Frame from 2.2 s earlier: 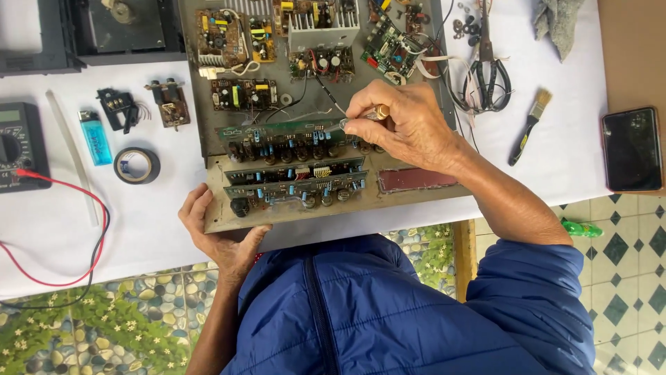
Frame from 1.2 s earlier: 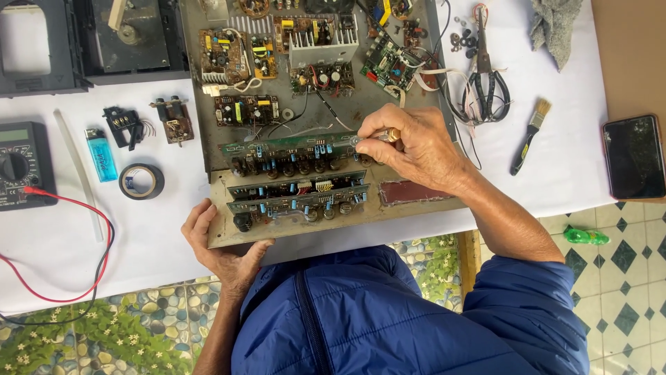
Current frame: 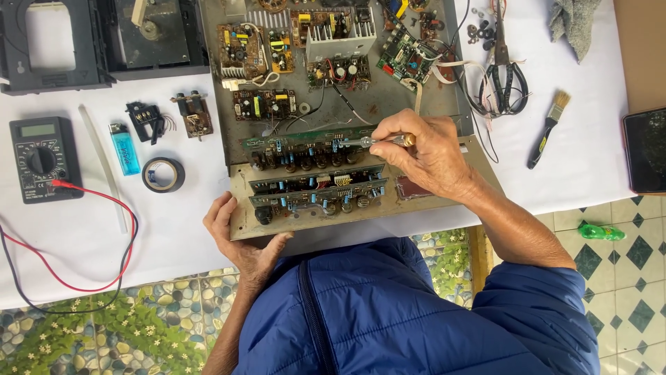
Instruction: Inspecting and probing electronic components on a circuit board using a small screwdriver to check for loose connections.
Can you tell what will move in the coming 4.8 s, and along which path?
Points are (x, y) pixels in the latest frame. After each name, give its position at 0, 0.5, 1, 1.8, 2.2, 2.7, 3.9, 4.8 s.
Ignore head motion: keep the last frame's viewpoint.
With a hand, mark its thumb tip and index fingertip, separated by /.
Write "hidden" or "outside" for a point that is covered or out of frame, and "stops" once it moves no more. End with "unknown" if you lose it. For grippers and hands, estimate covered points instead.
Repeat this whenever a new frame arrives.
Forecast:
small clear screwdriver with brass cap: (379, 141) (409, 164) (393, 168) (381, 137) (379, 142) (366, 154) (346, 171) (360, 151)
right hand: (375, 145)/(378, 135) (405, 160)/(405, 158) (386, 167)/(389, 165) (376, 134)/(380, 133) (370, 138)/(376, 135) (356, 152)/(363, 149) (338, 176)/(342, 171) (351, 158)/(346, 150)

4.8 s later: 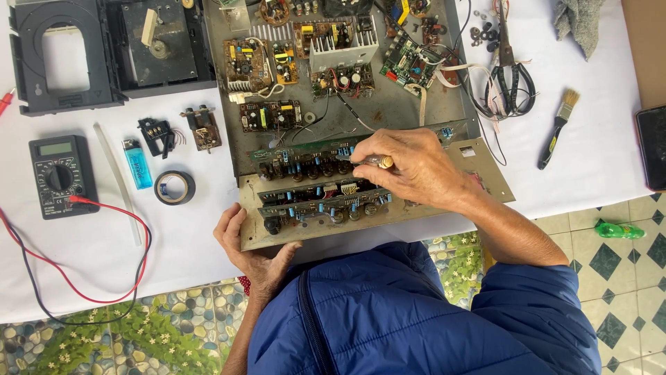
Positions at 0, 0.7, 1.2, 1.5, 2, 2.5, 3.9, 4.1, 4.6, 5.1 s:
small clear screwdriver with brass cap: (365, 159) (387, 149) (402, 146) (432, 139) (441, 145) (441, 145) (450, 155) (453, 154) (459, 153) (468, 152)
right hand: (357, 167)/(351, 159) (380, 154)/(381, 140) (392, 149)/(393, 137) (424, 139)/(428, 131) (435, 139)/(439, 136) (436, 141)/(438, 138) (444, 154)/(447, 146) (448, 151)/(450, 146) (459, 148)/(458, 144) (473, 147)/(470, 145)

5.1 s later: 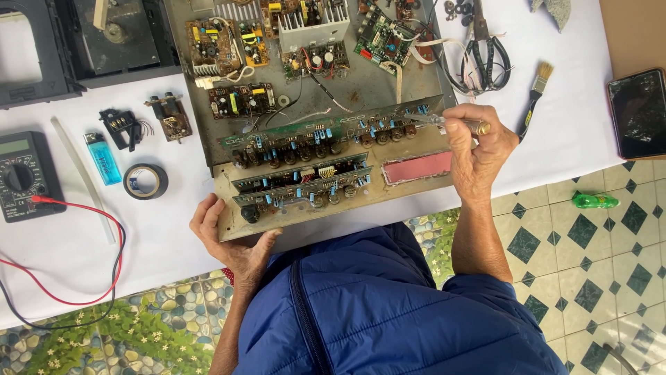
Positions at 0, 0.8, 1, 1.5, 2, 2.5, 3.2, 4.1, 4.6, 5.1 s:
small clear screwdriver with brass cap: (448, 123) (451, 124) (454, 125) (438, 131) (435, 135) (389, 141) (340, 151) (318, 150) (311, 144) (300, 141)
right hand: (453, 117)/(451, 116) (455, 116)/(452, 116) (460, 118)/(458, 117) (440, 122)/(437, 123) (438, 127)/(436, 127) (397, 134)/(393, 133) (332, 148)/(332, 141) (312, 152)/(309, 143) (304, 145)/(302, 138) (293, 142)/(288, 136)

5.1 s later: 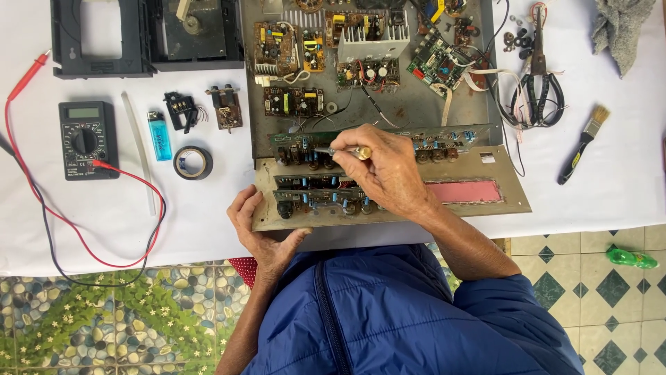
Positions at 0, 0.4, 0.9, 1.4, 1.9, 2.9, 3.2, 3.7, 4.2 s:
small clear screwdriver with brass cap: (343, 152) (340, 158) (334, 159) (335, 161) (362, 155) (377, 155) (376, 164) (377, 167) (370, 176)
left hand: (312, 229)/(259, 195) (312, 228)/(258, 194) (313, 229)/(259, 195) (312, 230)/(259, 195) (313, 230)/(259, 195) (314, 229)/(258, 196) (312, 232)/(257, 199) (309, 239)/(258, 204) (274, 229)/(248, 203)
right hand: (336, 151)/(333, 145) (332, 161)/(331, 152) (326, 162)/(323, 152) (326, 164)/(323, 154) (356, 155)/(353, 149) (373, 153)/(369, 150) (369, 163)/(367, 159) (371, 166)/(368, 158) (362, 175)/(360, 169)

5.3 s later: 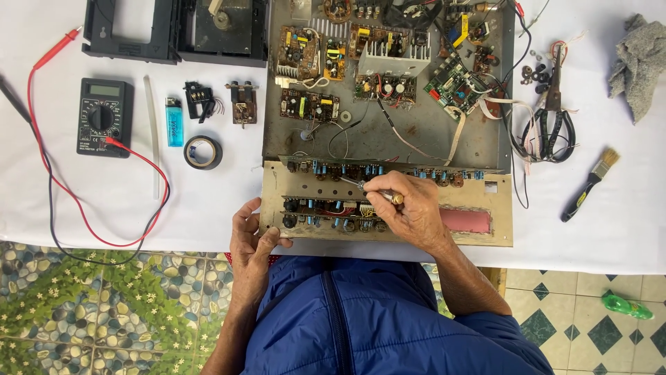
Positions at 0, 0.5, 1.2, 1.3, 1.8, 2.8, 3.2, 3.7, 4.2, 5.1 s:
small clear screwdriver with brass cap: (371, 190) (379, 189) (360, 186) (356, 187) (365, 189) (390, 186) (403, 187) (405, 188) (421, 189) (422, 191)
right hand: (368, 188)/(367, 185) (373, 182)/(375, 186) (352, 187)/(357, 183) (351, 191)/(355, 183) (361, 192)/(363, 179) (389, 186)/(392, 180) (398, 185)/(405, 180) (404, 184)/(407, 183) (421, 185)/(424, 187) (423, 182)/(425, 186)

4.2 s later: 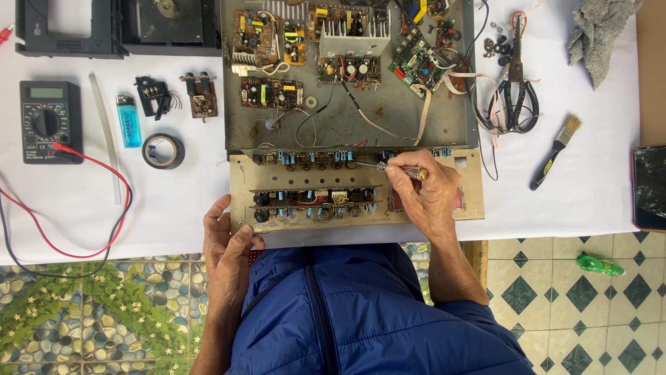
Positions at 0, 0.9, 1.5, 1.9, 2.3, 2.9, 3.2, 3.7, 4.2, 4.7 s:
small clear screwdriver with brass cap: (391, 169) (392, 170) (425, 175) (424, 177) (422, 177) (421, 177) (426, 181) (440, 184) (458, 185) (454, 182)
right hand: (391, 165)/(394, 166) (392, 162)/(395, 165) (424, 169)/(429, 169) (422, 172)/(428, 172) (419, 173)/(424, 172) (421, 174)/(425, 173) (426, 178)/(431, 179) (443, 180)/(447, 181) (462, 179)/(465, 181) (462, 178)/(463, 181)

